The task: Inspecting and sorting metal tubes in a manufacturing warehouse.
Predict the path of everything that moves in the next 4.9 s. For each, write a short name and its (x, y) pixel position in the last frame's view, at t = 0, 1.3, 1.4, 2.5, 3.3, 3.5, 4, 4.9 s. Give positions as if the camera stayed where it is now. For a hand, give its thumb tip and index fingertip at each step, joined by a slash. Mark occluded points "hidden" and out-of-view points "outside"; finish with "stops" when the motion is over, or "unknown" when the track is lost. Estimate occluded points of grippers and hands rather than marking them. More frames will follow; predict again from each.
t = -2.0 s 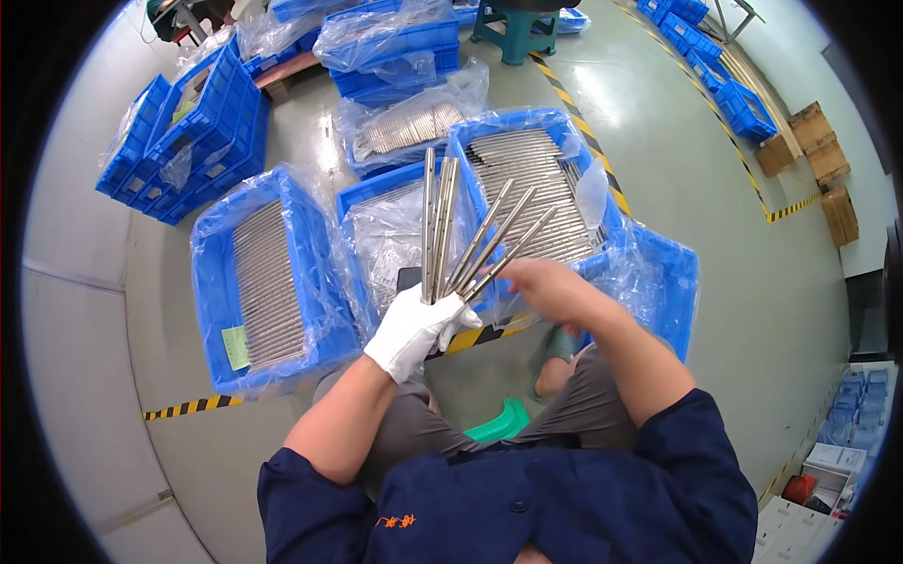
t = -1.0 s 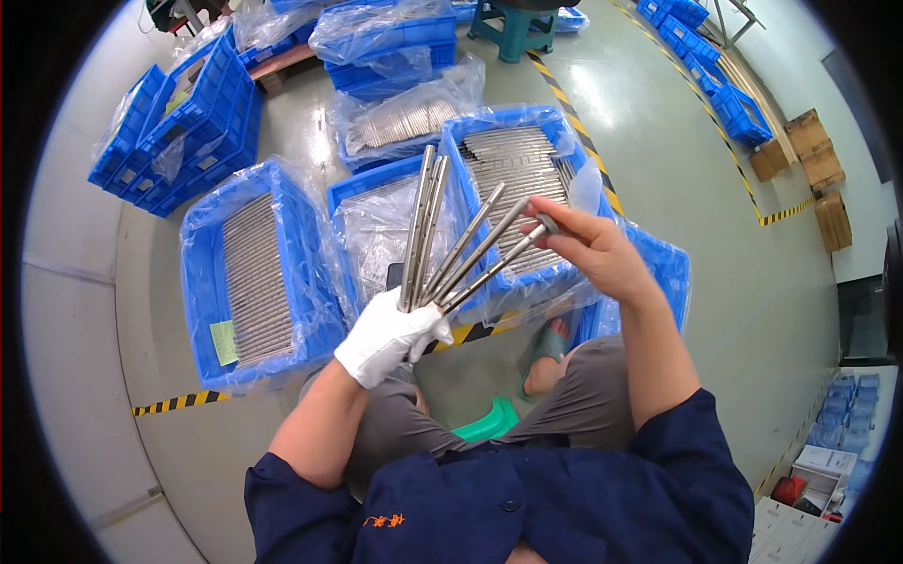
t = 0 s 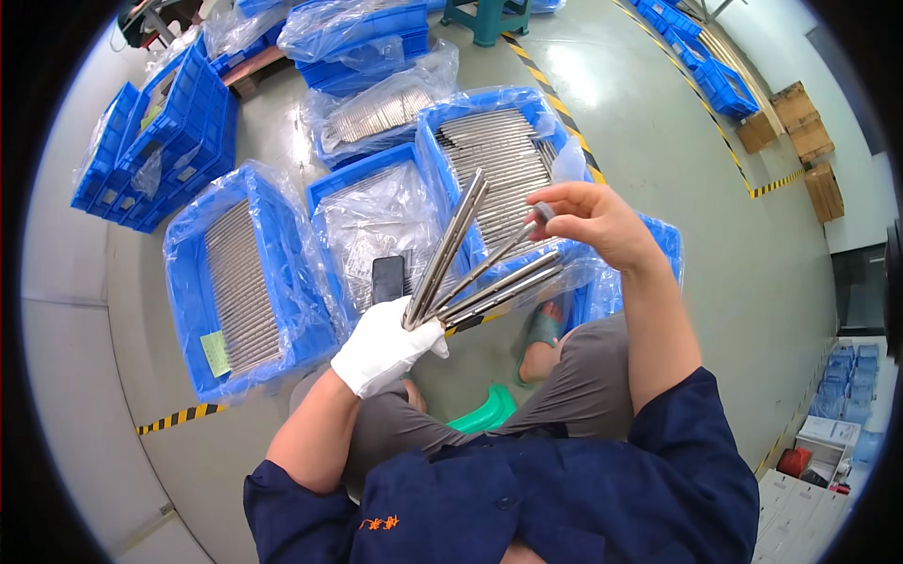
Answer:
bunch of steel tubes: (459, 274) (478, 298) (482, 301) (485, 305) (525, 350) (528, 345) (209, 296) (262, 305)
small metal ring gauge: (545, 214) (534, 211) (543, 223) (539, 235) (567, 233) (614, 181) (606, 168) (573, 172)
left hand: (439, 325)/(437, 332) (453, 332)/(449, 351) (454, 337)/(446, 362) (467, 345)/(448, 374) (504, 378)/(472, 403) (505, 373)/(483, 393) (253, 316)/(261, 314) (251, 315)/(254, 292)
right hand: (554, 224)/(535, 196) (539, 223)/(518, 200) (548, 238)/(523, 212) (546, 261)/(524, 222) (572, 255)/(549, 221) (608, 195)/(590, 171) (616, 169)/(591, 149) (576, 169)/(563, 157)

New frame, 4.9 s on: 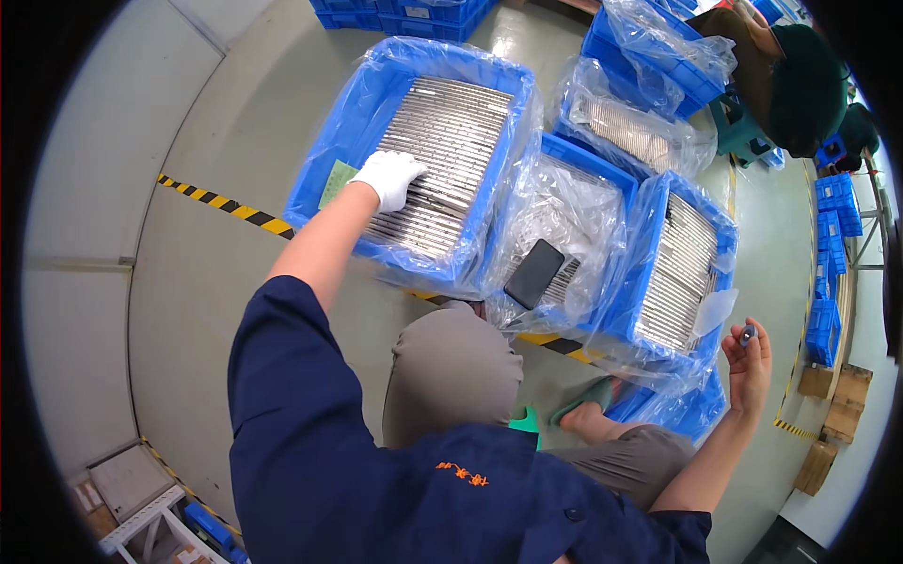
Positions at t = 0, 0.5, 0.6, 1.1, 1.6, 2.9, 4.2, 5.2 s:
bunch of steel tubes: hidden hidden hidden hidden hidden hidden (710, 255) (697, 361)
small metal ring gauge: (748, 334) (742, 330) (742, 328) (745, 341) (741, 528) hidden hidden hidden
left hand: (403, 186)/(422, 170) (421, 183)/(432, 178) (423, 179)/(433, 177) (394, 155)/(379, 143) (478, 115)/(473, 89) (676, 276)/(679, 265) (715, 265)/(712, 261) (644, 290)/(658, 299)
right hand: (753, 336)/(748, 318) (746, 330)/(743, 315) (745, 328)/(741, 314) (741, 351)/(742, 325) (750, 538)/(746, 554) (700, 502)/(699, 491) (693, 470)/(693, 456) (719, 345)/(718, 346)

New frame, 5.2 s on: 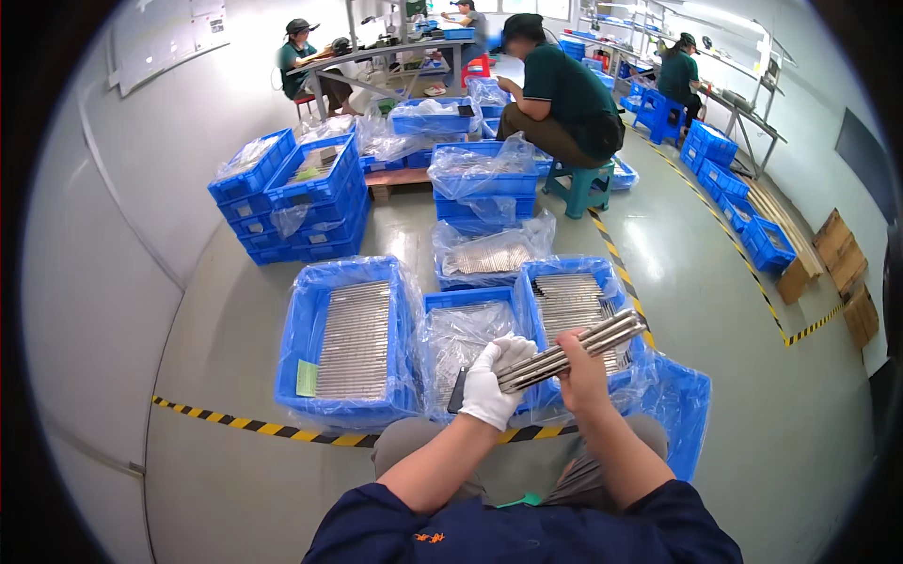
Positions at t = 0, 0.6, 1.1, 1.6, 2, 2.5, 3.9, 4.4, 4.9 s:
bunch of steel tubes: (564, 355) (528, 336) (524, 331) (527, 340) (547, 366) (553, 369) (527, 355) (503, 350) (545, 460)
small metal ring gauge: hidden (584, 341) (591, 327) (599, 312) hidden hidden hidden hidden hidden
left hand: (495, 343)/(508, 341) (531, 367)/(538, 372) (522, 359)/(525, 375) (522, 370)/(524, 379) (532, 396)/(532, 408) (538, 405)/(541, 415) (521, 360)/(537, 375) (533, 373)/(538, 374) (556, 479)/(569, 483)
right hand: (563, 333)/(565, 335) (580, 315)/(572, 315) (562, 354)/(550, 344) (599, 316)/(590, 299) (570, 327)/(562, 334) (576, 316)/(572, 326) (519, 398)/(512, 393) (547, 385)/(550, 361) (532, 455)/(534, 460)

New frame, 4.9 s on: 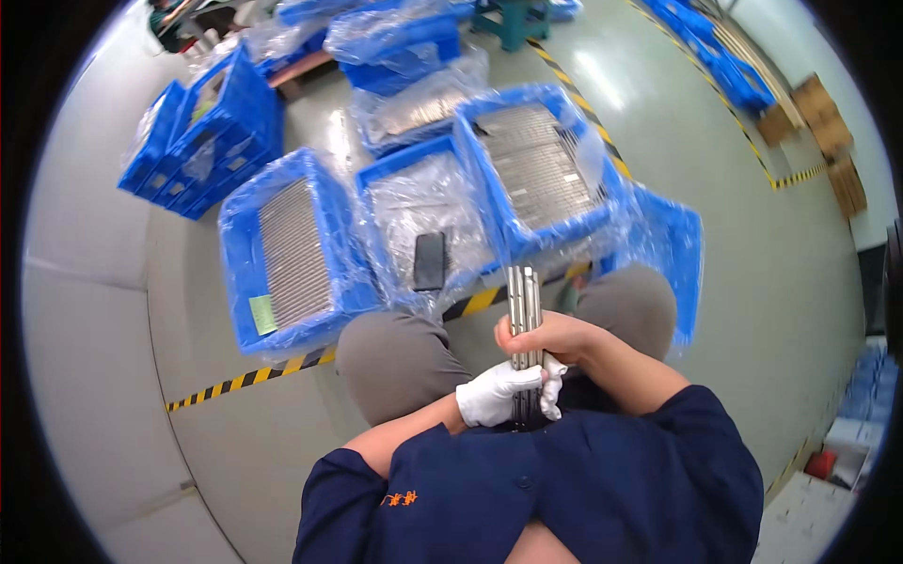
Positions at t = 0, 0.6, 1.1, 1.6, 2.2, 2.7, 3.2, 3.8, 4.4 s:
bunch of steel tubes: (526, 345) (508, 209) (474, 197) (483, 205) (481, 208) (483, 219) (494, 225) (488, 222) (508, 249)
small metal ring gauge: hidden (584, 183) (575, 167) (566, 151) (577, 165) (563, 184) (566, 177) (552, 188) (565, 179)
left hand: (543, 370)/(560, 370) (512, 260)/(525, 264) (481, 235)/(483, 255) (481, 246)/(487, 251) (465, 248)/(468, 258) (468, 251)/(467, 263) (477, 260)/(473, 271) (472, 246)/(483, 240) (486, 273)/(492, 288)
right hand: (510, 342)/(515, 346) (570, 152)/(554, 159) (556, 181)/(537, 170) (562, 158)/(552, 136) (583, 178)/(568, 150) (565, 209)/(551, 173) (567, 189)/(553, 167) (552, 199)/(543, 184) (570, 190)/(553, 170)

